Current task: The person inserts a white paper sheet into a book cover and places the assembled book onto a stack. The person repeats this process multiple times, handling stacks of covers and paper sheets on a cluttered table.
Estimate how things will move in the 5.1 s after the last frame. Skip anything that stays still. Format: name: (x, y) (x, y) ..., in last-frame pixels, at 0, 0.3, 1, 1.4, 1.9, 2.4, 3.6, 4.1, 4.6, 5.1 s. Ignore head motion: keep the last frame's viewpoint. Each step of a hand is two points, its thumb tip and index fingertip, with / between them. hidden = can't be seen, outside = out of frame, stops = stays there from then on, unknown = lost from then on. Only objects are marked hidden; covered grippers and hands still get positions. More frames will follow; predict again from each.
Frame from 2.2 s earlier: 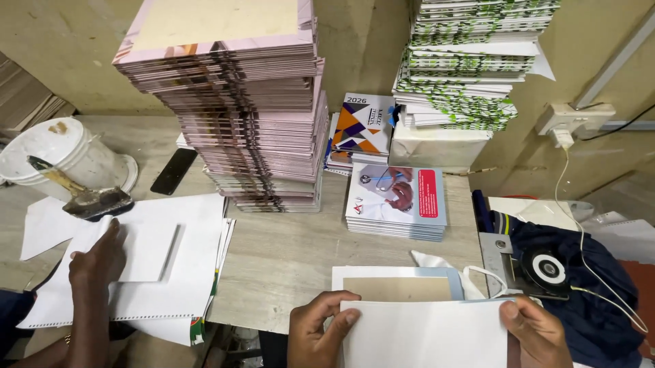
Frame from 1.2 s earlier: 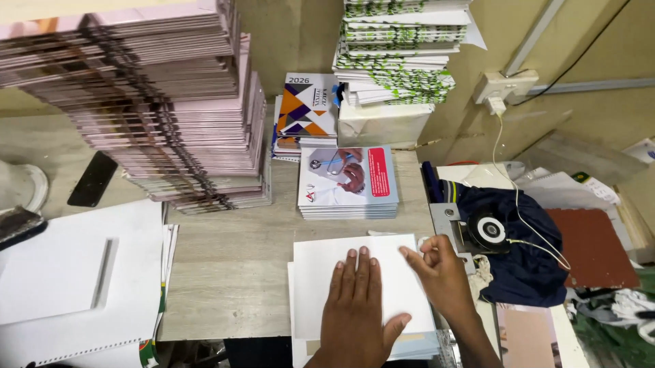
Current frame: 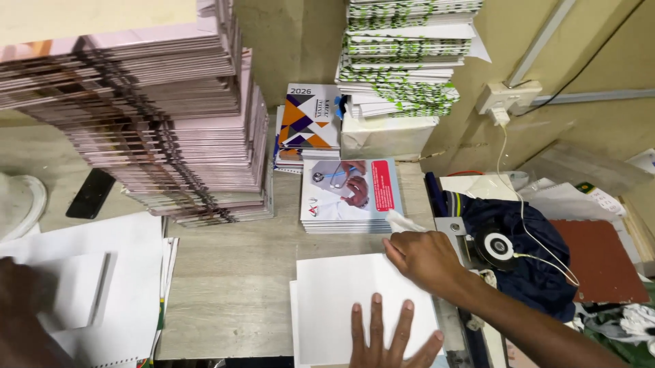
book cover lined with white paper: (363, 307) (369, 309) (372, 310) (368, 310) (367, 310) (365, 305) (369, 336) (367, 314) (367, 334) (364, 342)
white wiping cloth: (405, 224) (280, 253) (312, 253) (322, 308) (356, 257) outside (262, 285) outside (310, 280) (387, 332)
left hand: (442, 336)/(440, 330) (448, 353)/(434, 337) (367, 335)/(341, 276) (318, 252)/(313, 260) (317, 255)/(315, 261) (314, 254)/(313, 267) outside/(422, 367) outside (337, 344)/(318, 294) (314, 295)/(315, 279)
right hand: (384, 247)/(399, 255) (288, 274)/(314, 277) (338, 241)/(357, 251) (333, 341)/(359, 349) (382, 267)/(404, 282) (328, 350)/(347, 350) (284, 303)/(305, 307) (281, 336)/(298, 336) (347, 264)/(366, 281) (407, 349)/outside

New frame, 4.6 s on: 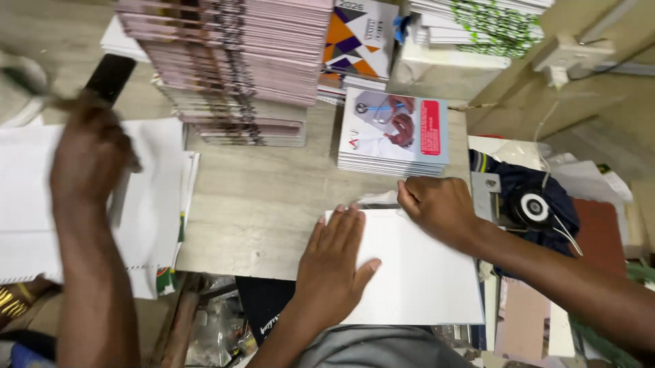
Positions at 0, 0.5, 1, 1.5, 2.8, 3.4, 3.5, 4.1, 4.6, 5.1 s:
book cover lined with white paper: (404, 266) (400, 272) (402, 272) (401, 258) (404, 124) (407, 120) (404, 125) stops
white paper sheet: hidden hidden hidden hidden hidden (160, 157) (160, 157) (239, 200) (408, 239) outside
white wiping cloth: (381, 198) (457, 263) (500, 207) stops
left hand: (383, 268)/(367, 219) (362, 219)/(359, 206) (349, 231)/(330, 205) (366, 249)/(325, 214) (376, 148)/(350, 112) (357, 148)/(342, 122) (336, 156)/(333, 138) (270, 196)/(247, 181) (328, 256)/(334, 227) (465, 333)/(465, 302)
right hand: (397, 194)/(415, 215) (451, 283)/(458, 307) (482, 239)/(475, 232) (457, 269)/(474, 229) (421, 161)/(463, 124) (448, 158)/(474, 129) (475, 161)/(483, 146) (469, 207)/(464, 202) (481, 239)/(485, 214) (478, 250)/(482, 241)

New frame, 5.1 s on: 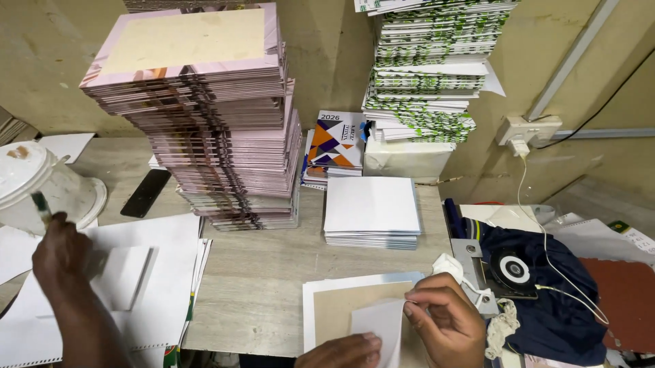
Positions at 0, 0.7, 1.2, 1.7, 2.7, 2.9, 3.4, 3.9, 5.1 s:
printed book cover with brown board inside: (346, 309) (346, 309) (374, 323) (375, 329) (389, 340) (390, 338) (387, 337) (382, 319) (374, 322)
white paper sheet: (379, 329) (371, 331) (370, 312) (377, 318) (381, 335) (385, 330) (394, 322) (389, 303) (356, 302)
white wiping cloth: (450, 270) (450, 270) (450, 270) (450, 270) (450, 270) (450, 270) (450, 270) (450, 270) (367, 283)
left hand: outside/(382, 347) (302, 326)/(303, 332) (316, 296)/(302, 275) (306, 323)/(294, 293) (319, 319)/(329, 312) (317, 314)/(324, 297) (314, 309)/(317, 292) (424, 341)/(385, 283) outside/(452, 360)
right hand: (404, 305)/(405, 296) (437, 319)/(446, 324) (416, 284)/(414, 271) (439, 298)/(442, 314) (456, 300)/(455, 316) (455, 302)/(457, 321) (449, 300)/(458, 321) (422, 315)/(443, 317) (360, 280)/(365, 275)

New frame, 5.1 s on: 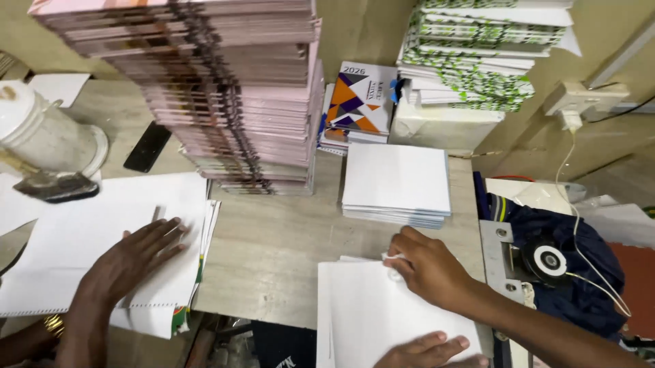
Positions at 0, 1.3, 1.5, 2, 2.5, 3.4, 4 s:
printed book cover with brown board inside: (401, 315) (403, 313) (404, 312) (400, 315) (391, 317) (388, 307) (385, 316)
white paper sheet: (399, 315) (401, 313) (402, 311) (398, 314) (389, 317) (386, 307) (383, 316)
white wiping cloth: (395, 270) (388, 338) outside (455, 306) (434, 304) (461, 320) (398, 281)
left hand: outside/(487, 364) (367, 281)/(347, 242) (368, 281)/(347, 241) (380, 292)/(349, 243) (415, 361)/(389, 298) outside/(405, 313) outside/(394, 313)
right hand: (386, 264)/(392, 260) (362, 366)/(366, 363) outside (456, 301)/(461, 302) (429, 281)/(430, 284) (456, 301)/(457, 302) (391, 280)/(394, 277)

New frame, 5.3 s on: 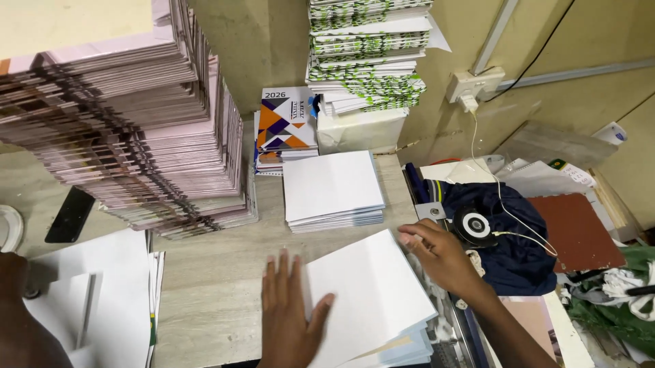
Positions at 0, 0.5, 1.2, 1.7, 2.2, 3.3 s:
printed book cover with brown board inside: (363, 296) (359, 303) (337, 176) (335, 184) (341, 199) (333, 198)
left hand: (336, 298)/(305, 255) (299, 280)/(296, 265) (302, 213)/(297, 187) (295, 168)/(291, 187) (313, 188)/(303, 178) (307, 200)/(273, 185)
right hand: (404, 237)/(399, 233) (382, 234)/(381, 248) (390, 198)/(384, 191) (359, 174)/(364, 173) (369, 183)/(374, 175) (346, 199)/(370, 176)

